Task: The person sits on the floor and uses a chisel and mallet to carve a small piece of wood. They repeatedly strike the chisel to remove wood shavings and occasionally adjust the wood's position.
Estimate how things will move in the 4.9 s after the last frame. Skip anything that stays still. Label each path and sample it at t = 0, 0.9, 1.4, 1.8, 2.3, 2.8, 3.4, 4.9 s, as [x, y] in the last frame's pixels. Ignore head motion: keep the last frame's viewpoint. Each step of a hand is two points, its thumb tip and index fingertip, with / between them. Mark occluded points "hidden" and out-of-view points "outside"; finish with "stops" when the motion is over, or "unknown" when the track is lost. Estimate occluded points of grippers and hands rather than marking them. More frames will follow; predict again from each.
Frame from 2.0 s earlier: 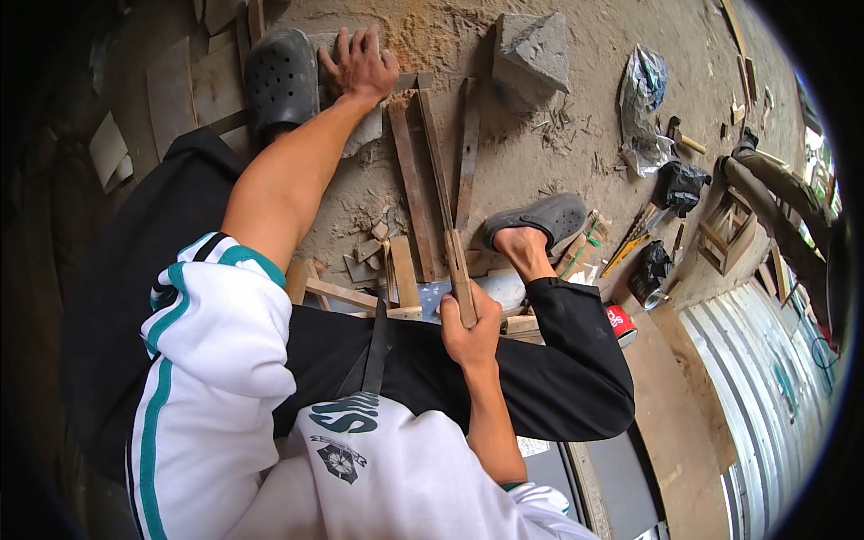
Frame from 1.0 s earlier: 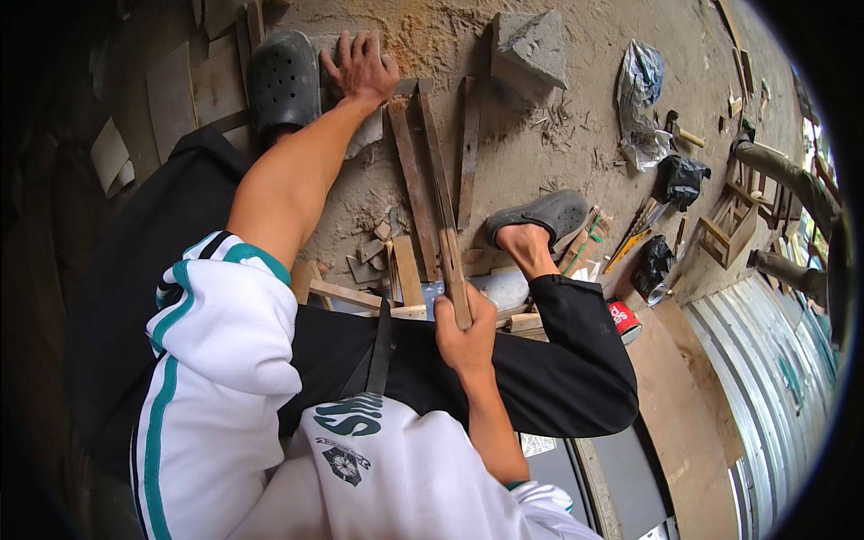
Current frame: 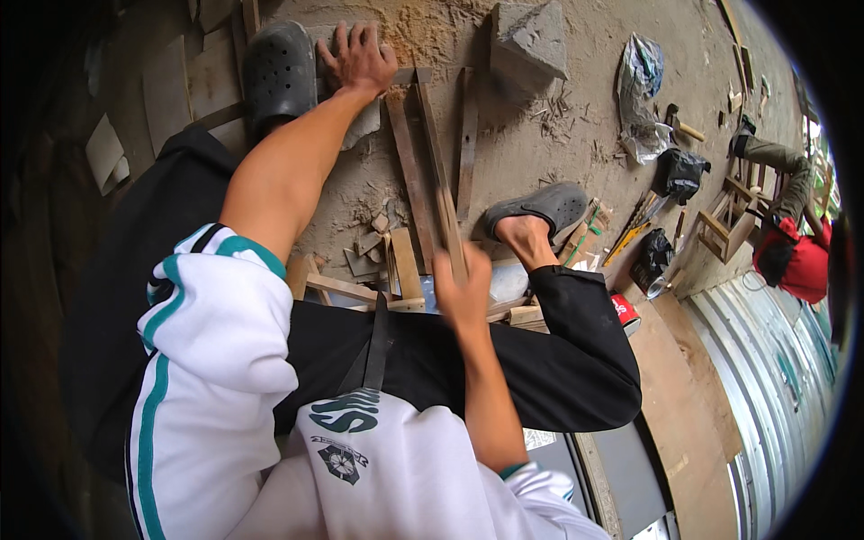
hand saw with wooden handle: [443, 193] [456, 200] [441, 164] [445, 195] [446, 198] [443, 163] [441, 200] [451, 210]
right hand: [441, 257]/[439, 253] [454, 259]/[450, 247] [440, 227]/[441, 231] [442, 257]/[441, 262] [444, 253]/[441, 250] [450, 241]/[446, 234] [439, 250]/[436, 247] [446, 261]/[444, 255]

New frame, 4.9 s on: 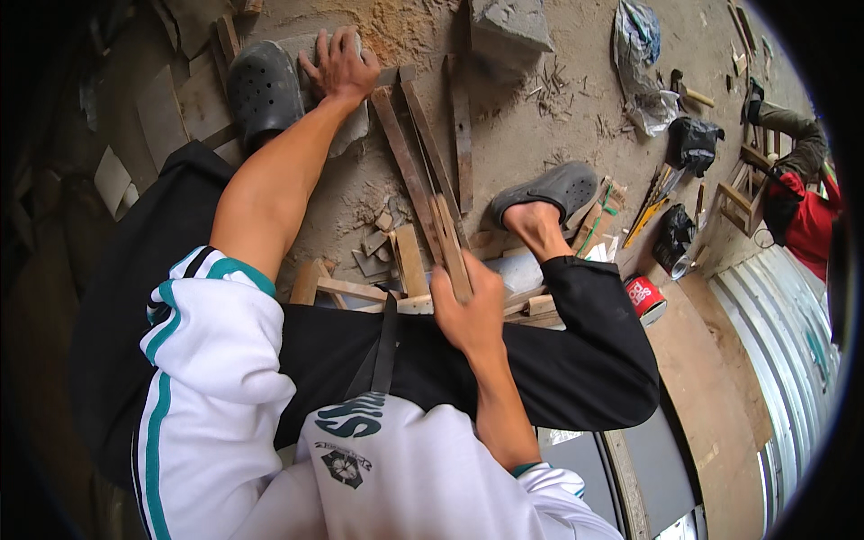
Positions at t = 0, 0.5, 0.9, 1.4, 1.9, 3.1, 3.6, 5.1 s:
hand saw with wooden handle: [439, 202] [428, 176] [424, 163] [429, 175] [448, 230] [537, 265] [510, 238] [518, 229]
reddish-brown wooden slat: [409, 175] [409, 175] [409, 175] [409, 175] [409, 175] [409, 175] [412, 190] [453, 186]
dark brown wooden slat: [433, 158] [433, 158] [433, 158] [433, 158] [433, 158] [433, 158] [432, 200] [469, 183]
left hand: [364, 49]/[352, 24] [363, 51]/[353, 28] [365, 50]/[353, 25] [365, 53]/[353, 29] [367, 49]/[354, 26] [411, 102]/[415, 82] [416, 172]/[424, 149] [481, 161]/[432, 124]
right hand: [437, 256]/[436, 250] [428, 250]/[431, 248] [429, 241]/[427, 232] [434, 254]/[431, 243] [443, 275]/[440, 274] [515, 331]/[517, 333] [503, 298]/[504, 298] [503, 285]/[503, 291]

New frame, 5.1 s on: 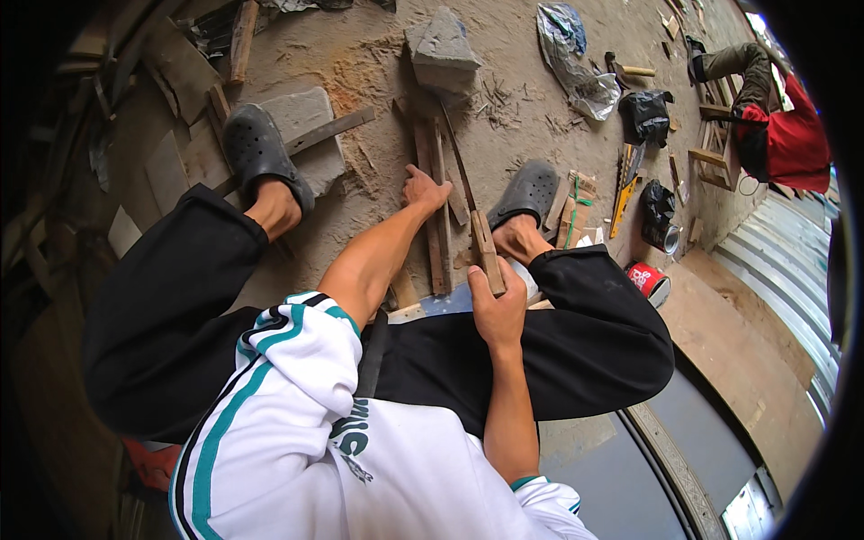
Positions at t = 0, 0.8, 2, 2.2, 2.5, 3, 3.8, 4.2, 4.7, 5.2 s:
hand saw with wooden handle: [478, 213] [449, 216] [400, 198] [402, 201] [397, 211] [394, 198] [390, 196] [390, 201] [384, 179] [392, 203]
reddish-brown wooden slat: [431, 209] [430, 156] stops
dark brown wooden slat: [443, 202] [414, 168] stops
left hand: [453, 184]/[404, 161] [376, 116]/[357, 94] [354, 107]/[346, 101] [356, 114]/[347, 104] [351, 137]/[347, 110] [356, 140]/[356, 107] [350, 137]/[348, 122] [351, 134]/[348, 123] [349, 137]/[349, 123] [347, 135]/[348, 108]
right hand: [476, 266]/[479, 274] [450, 273]/[460, 282] [405, 249]/[413, 253] [408, 258]/[414, 261] [405, 270]/[410, 271] [398, 252]/[406, 255] [391, 237]/[400, 244] [391, 253]/[399, 259] [384, 229]/[393, 238] [386, 263]/[406, 275]

